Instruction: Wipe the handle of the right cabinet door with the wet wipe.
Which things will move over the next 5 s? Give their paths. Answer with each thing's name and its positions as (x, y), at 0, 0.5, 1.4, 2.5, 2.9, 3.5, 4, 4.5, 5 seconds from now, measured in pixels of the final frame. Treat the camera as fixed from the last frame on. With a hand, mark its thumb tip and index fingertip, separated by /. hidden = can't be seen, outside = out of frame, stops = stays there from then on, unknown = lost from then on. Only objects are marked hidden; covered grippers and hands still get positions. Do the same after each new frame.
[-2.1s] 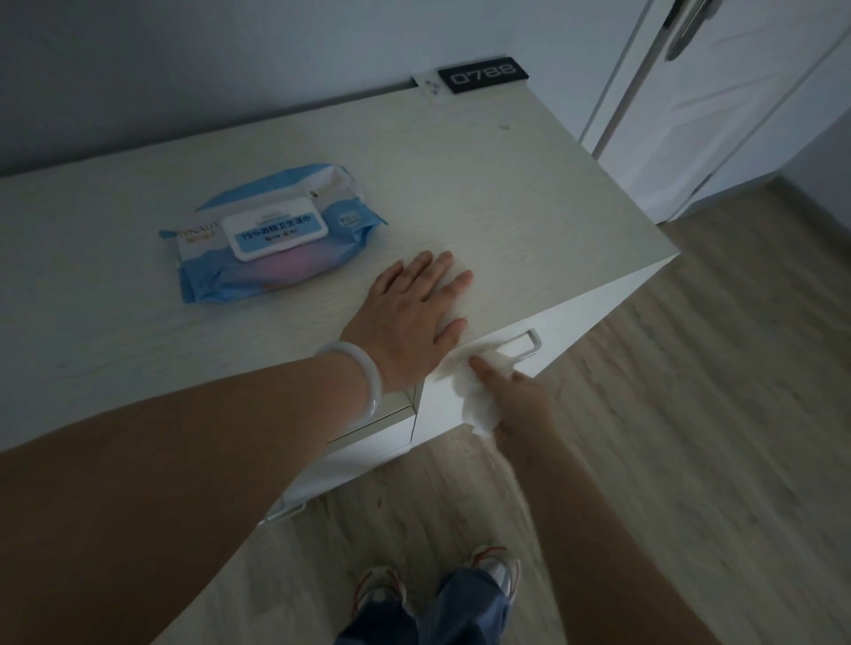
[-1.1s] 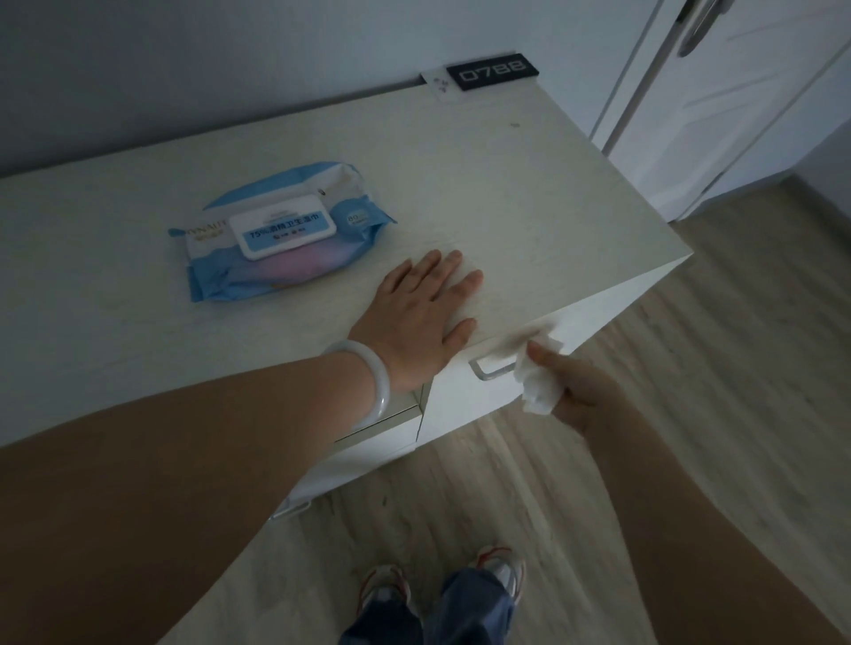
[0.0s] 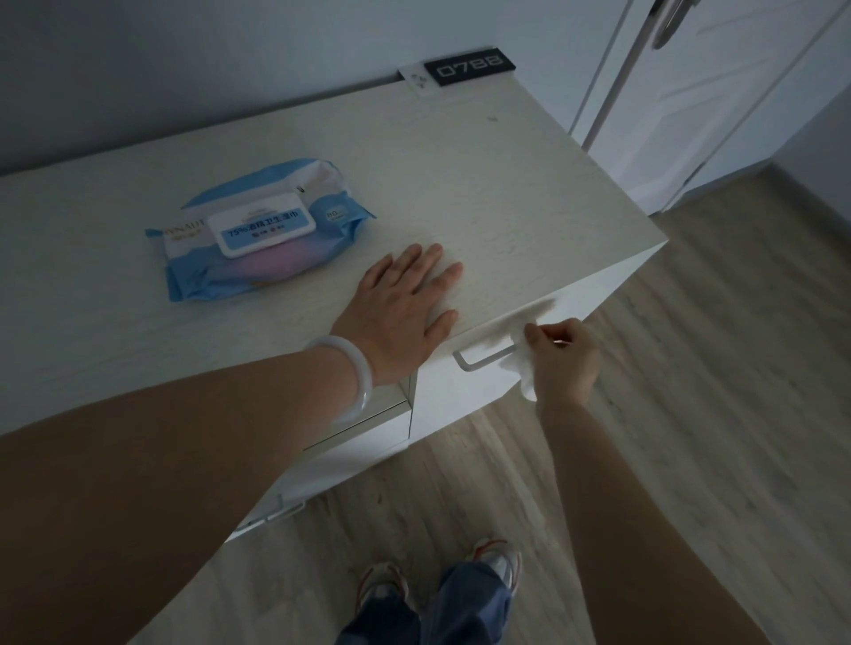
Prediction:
white wet wipe: (524, 362) (494, 371) (503, 381) (548, 377) (530, 359) (510, 365) (513, 354) (493, 352) (475, 362)
right hand: (531, 326)/(538, 340) (497, 336)/(500, 346) (514, 343)/(504, 336) (548, 340)/(542, 324) (539, 347)/(548, 327) (516, 340)/(518, 350) (520, 357)/(511, 333) (495, 349)/(493, 347) (456, 366)/(462, 362)

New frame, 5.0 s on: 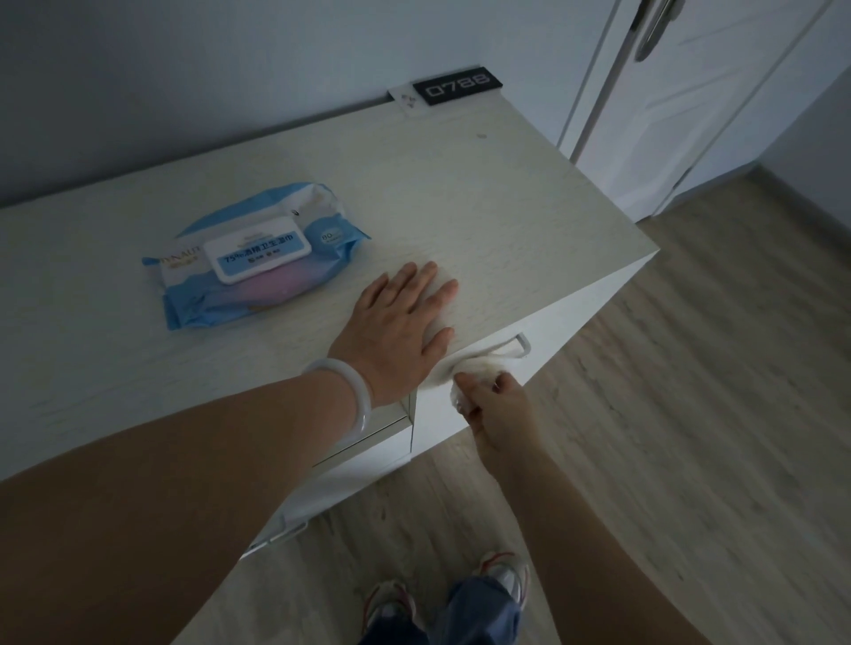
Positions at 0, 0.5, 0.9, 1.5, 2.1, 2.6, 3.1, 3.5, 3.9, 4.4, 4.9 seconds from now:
white wet wipe: (473, 378) (520, 349) (524, 337) (488, 364) (511, 354) (486, 367) (485, 367) (481, 377) (465, 372) (461, 381) (507, 362)
right hand: (455, 382)/(461, 378) (501, 349)/(513, 359) (527, 341)/(525, 348) (473, 365)/(476, 380) (503, 345)/(513, 345) (494, 350)/(492, 351) (493, 352)/(488, 342) (482, 373)/(475, 372) (458, 372)/(463, 383) (457, 375)/(458, 375) (497, 353)/(500, 355)

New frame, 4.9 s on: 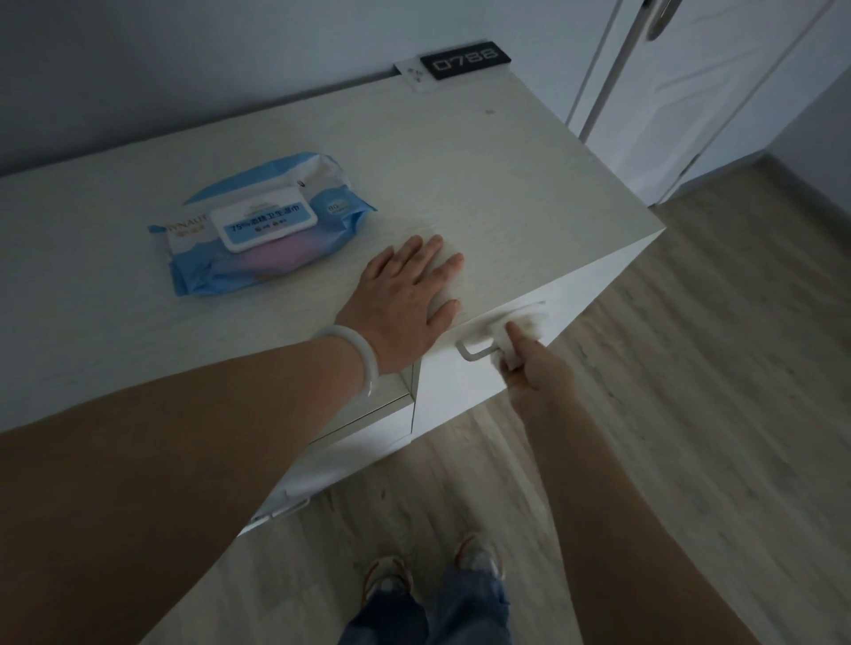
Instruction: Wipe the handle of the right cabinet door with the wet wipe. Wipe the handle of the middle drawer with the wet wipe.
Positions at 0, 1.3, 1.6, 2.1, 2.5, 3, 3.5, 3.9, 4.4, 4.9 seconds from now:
white wet wipe: (511, 338) (470, 377) (478, 363) (465, 373) (463, 371) (494, 360) (514, 356) (433, 460) (262, 543) (212, 581)
left hand: (452, 303)/(454, 256) (325, 361)/(298, 311) (326, 362)/(299, 311) (327, 362)/(297, 312) (325, 363)/(296, 312) (327, 362)/(297, 312) (325, 365)/(297, 313) (357, 479)/(341, 435) (239, 545)/(252, 560) (217, 633)/(247, 608)
right hand: (501, 328)/(503, 331) (469, 360)/(460, 361) (484, 359)/(474, 361) (470, 366)/(470, 363) (465, 369)/(467, 367) (496, 352)/(497, 353) (527, 376)/(526, 314) (437, 481)/(435, 415) (268, 589)/(272, 506) (235, 588)/(223, 584)

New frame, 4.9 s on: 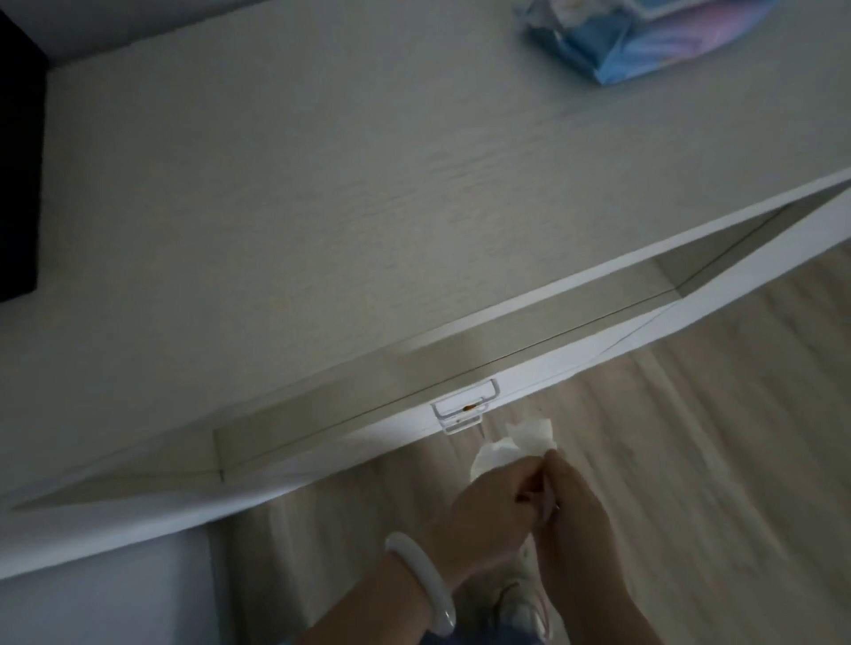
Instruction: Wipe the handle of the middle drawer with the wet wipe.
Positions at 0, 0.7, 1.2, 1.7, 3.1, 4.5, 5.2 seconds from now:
white wet wipe: (516, 450) (492, 413) (460, 399) (436, 414) (434, 420) (452, 417) (486, 399)
left hand: (547, 498)/(565, 480) (424, 389)/(430, 350) stops
right hand: (543, 459)/(522, 455) (513, 413)/(500, 399) (471, 389)/(471, 394) (451, 404)/(448, 404) (440, 402)/(443, 399) (443, 406)/(446, 409) (498, 384)/(496, 392)

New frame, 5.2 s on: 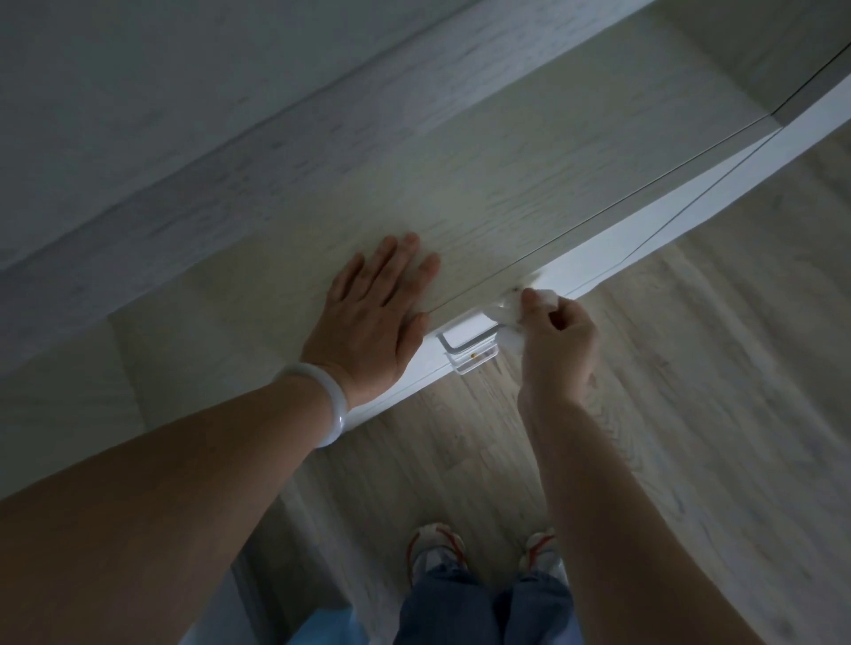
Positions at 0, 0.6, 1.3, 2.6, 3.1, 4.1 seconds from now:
white wet wipe: (513, 317) (509, 323) (503, 330) (473, 338) (466, 342) (543, 300)
right hand: (527, 293)/(526, 305) (520, 288)/(526, 287) (520, 319)/(526, 336) (474, 331)/(470, 321) (460, 352)/(464, 339) (531, 330)/(521, 298)

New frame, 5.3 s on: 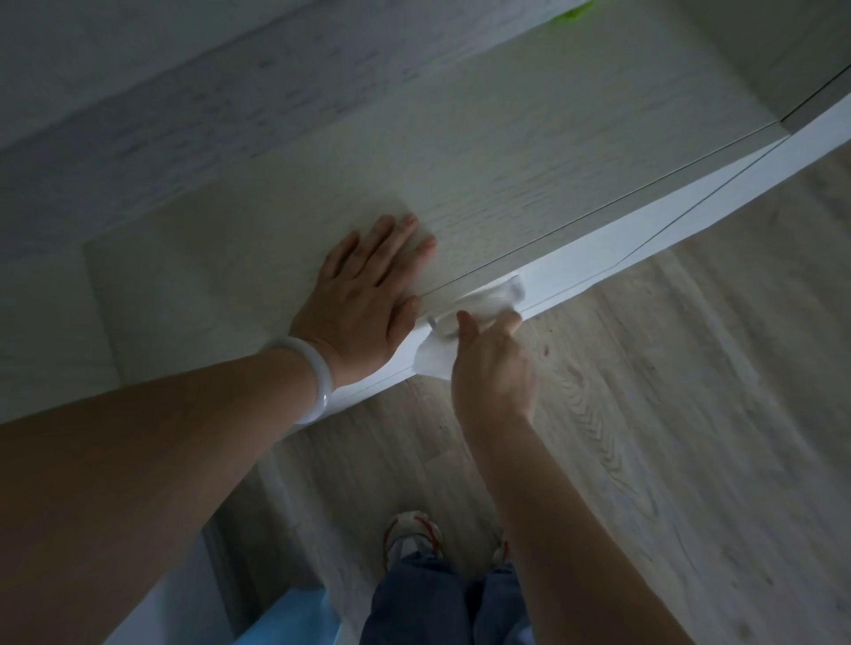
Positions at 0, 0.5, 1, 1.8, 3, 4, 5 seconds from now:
white wet wipe: (459, 332) (477, 321) (489, 309) (493, 304) (467, 314) (465, 332) (463, 326)
right hand: (465, 310)/(499, 318) (451, 322)/(460, 324) (513, 289)/(505, 303) (503, 288)/(480, 301) (441, 317)/(438, 333) (470, 348)/(466, 337) (483, 336)/(460, 313)

